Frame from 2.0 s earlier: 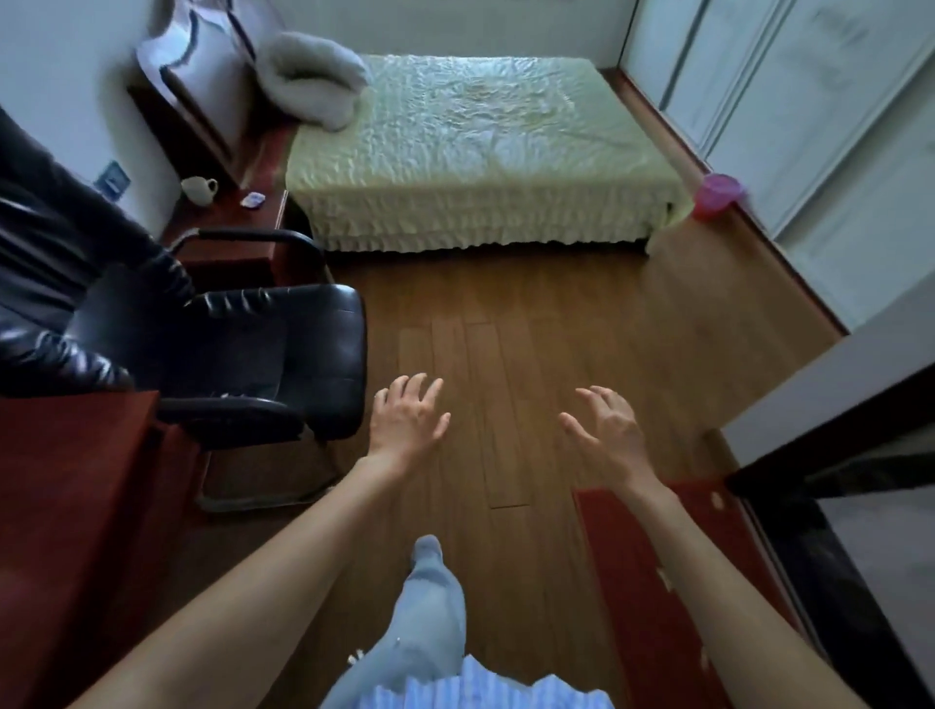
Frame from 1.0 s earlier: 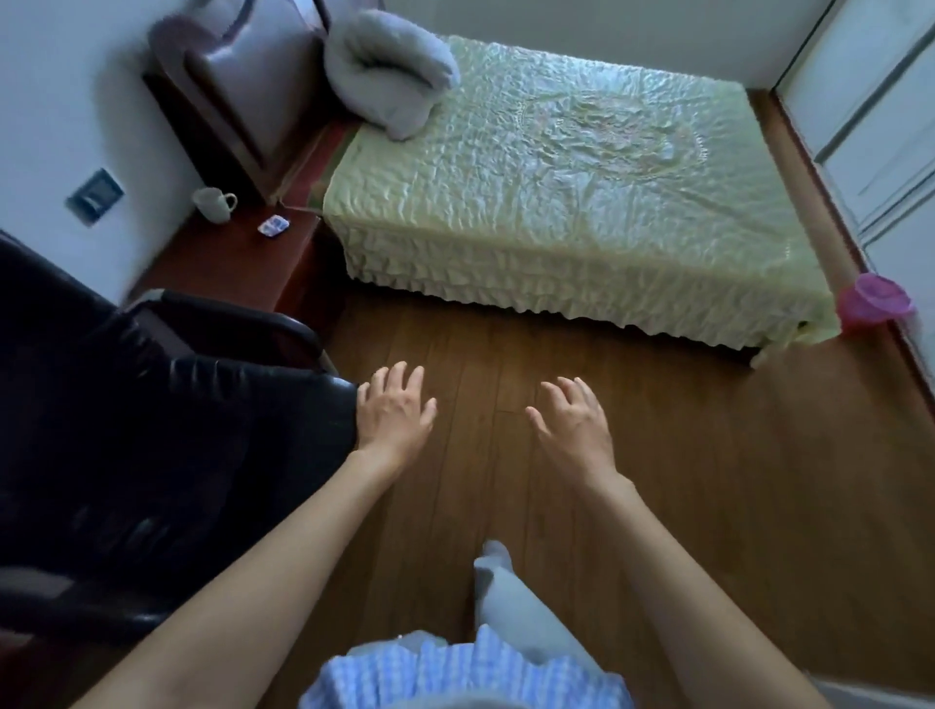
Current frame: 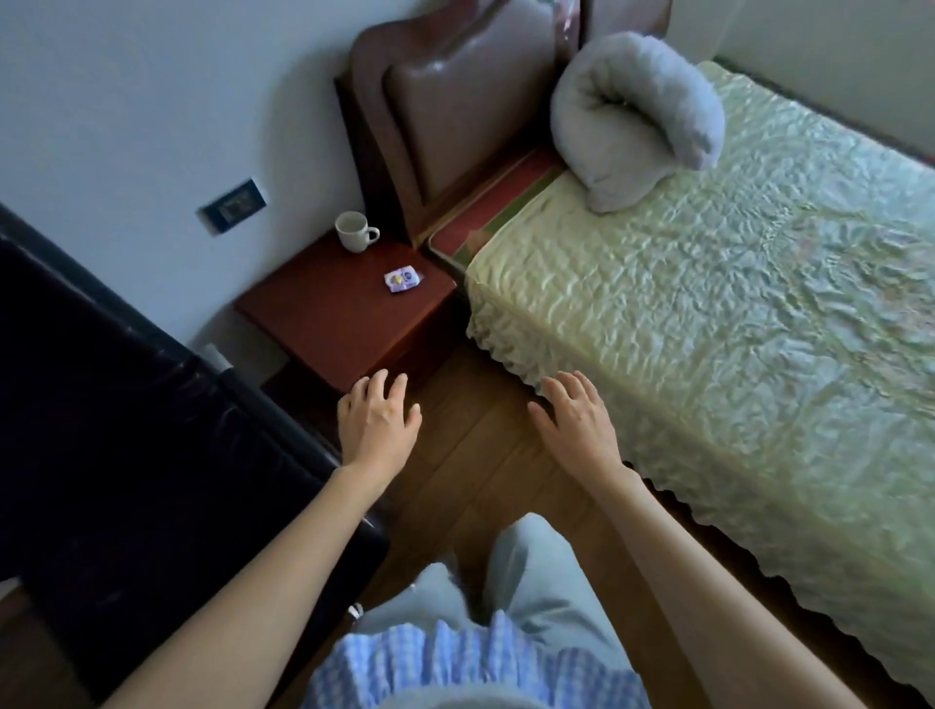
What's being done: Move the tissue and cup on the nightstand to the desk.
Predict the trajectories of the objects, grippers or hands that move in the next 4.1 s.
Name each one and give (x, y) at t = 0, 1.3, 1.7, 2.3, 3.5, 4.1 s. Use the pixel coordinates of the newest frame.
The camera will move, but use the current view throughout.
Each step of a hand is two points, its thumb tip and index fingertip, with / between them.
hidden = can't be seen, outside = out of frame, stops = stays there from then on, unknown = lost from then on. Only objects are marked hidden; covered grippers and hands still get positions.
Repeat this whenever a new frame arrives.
small purple and white tissue pack: (402, 279) (402, 279) (402, 279) (404, 282) (356, 286) (415, 379)
white mug: (354, 231) (354, 231) (354, 231) (354, 231) (347, 250) (387, 302)
left hand: (414, 407)/(398, 377) (358, 270)/(335, 270) (375, 272)/(355, 273) (412, 291)/(389, 281) (356, 292)/(343, 288) (418, 387)/(397, 388)
right hand: (534, 402)/(546, 376) (417, 221)/(414, 212) (403, 238)/(399, 233) (392, 234)/(385, 228) (340, 234)/(341, 233) (388, 284)/(387, 281)

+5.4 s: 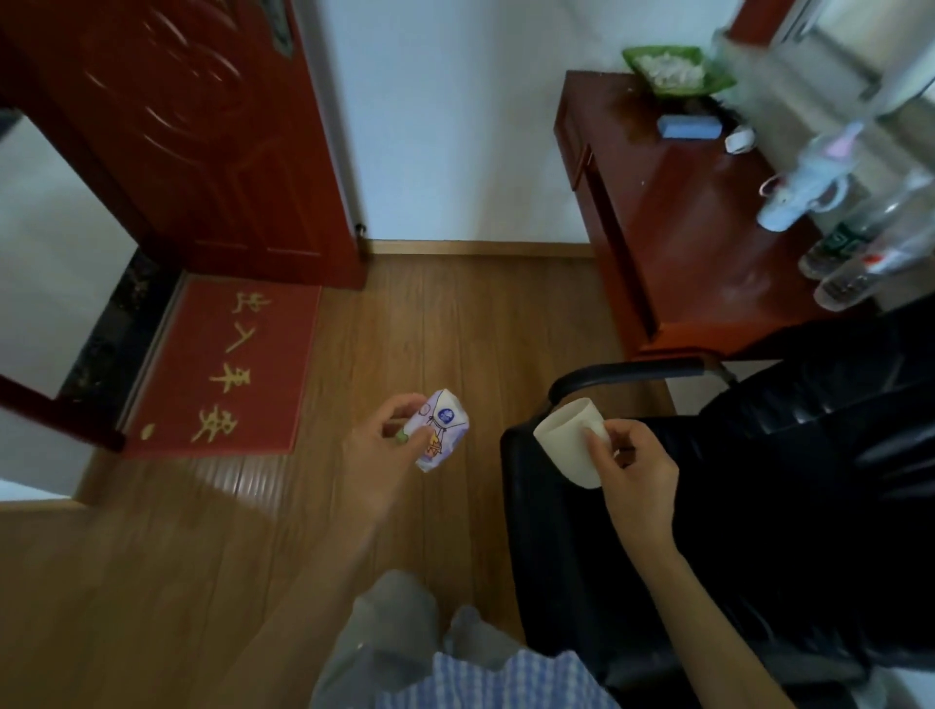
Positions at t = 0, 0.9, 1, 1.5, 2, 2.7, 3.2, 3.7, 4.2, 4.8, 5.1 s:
small purple and white tissue pack: (437, 428) (482, 174) (491, 165) (572, 102) (614, 106) (677, 131) (702, 149) stops
white mug: (574, 441) (563, 219) (569, 206) (630, 136) (652, 110) (686, 113) (720, 125) (727, 130) (715, 139) (692, 179) (712, 214)
left hand: (428, 432)/(434, 402) (477, 178)/(483, 165) (488, 171)/(494, 154) (568, 106)/(576, 92) (612, 104)/(621, 96) (672, 127)/(682, 123) (699, 143)/(705, 140) (697, 144)/(698, 140) (673, 167)/(691, 164) (674, 202)/(698, 206) (668, 221)/(690, 224)
right hand: (592, 435)/(596, 434) (582, 213)/(585, 217) (588, 200)/(590, 204) (642, 137)/(644, 138) (662, 114)/(664, 113) (694, 121)/(695, 118) (724, 135)/(726, 131) (734, 138)/(734, 136) (723, 145)/(723, 145) (704, 183)/(703, 184) (727, 217)/(725, 224)

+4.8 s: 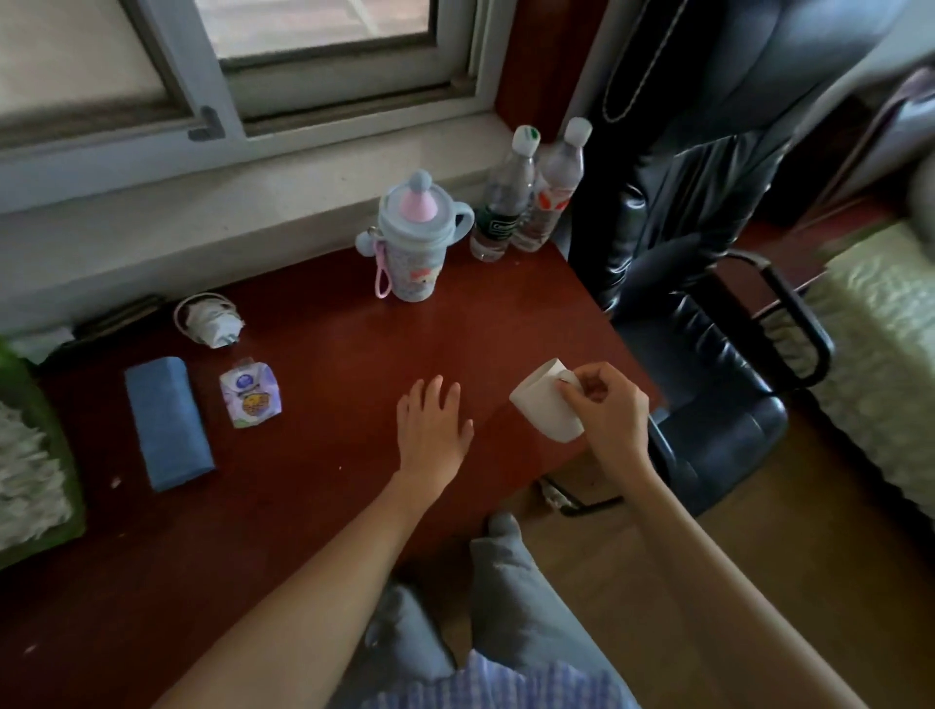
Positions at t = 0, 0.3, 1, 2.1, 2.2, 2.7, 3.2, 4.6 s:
white mug: (551, 401) (583, 366) (532, 280) (570, 301) (571, 302) (568, 294) (547, 265) (543, 262)
left hand: (468, 416)/(452, 380) (490, 419)/(465, 387) (488, 418)/(459, 390) (487, 417)/(461, 388) (487, 416)/(461, 387) (487, 418)/(460, 390) (487, 418)/(461, 388) (466, 403)/(442, 383)
right hand: (561, 382)/(569, 383) (594, 346)/(601, 348) (545, 263)/(549, 264) (592, 330)/(598, 329) (594, 332)/(597, 328) (591, 325)/(590, 319) (564, 295)/(563, 293) (591, 364)/(582, 347)

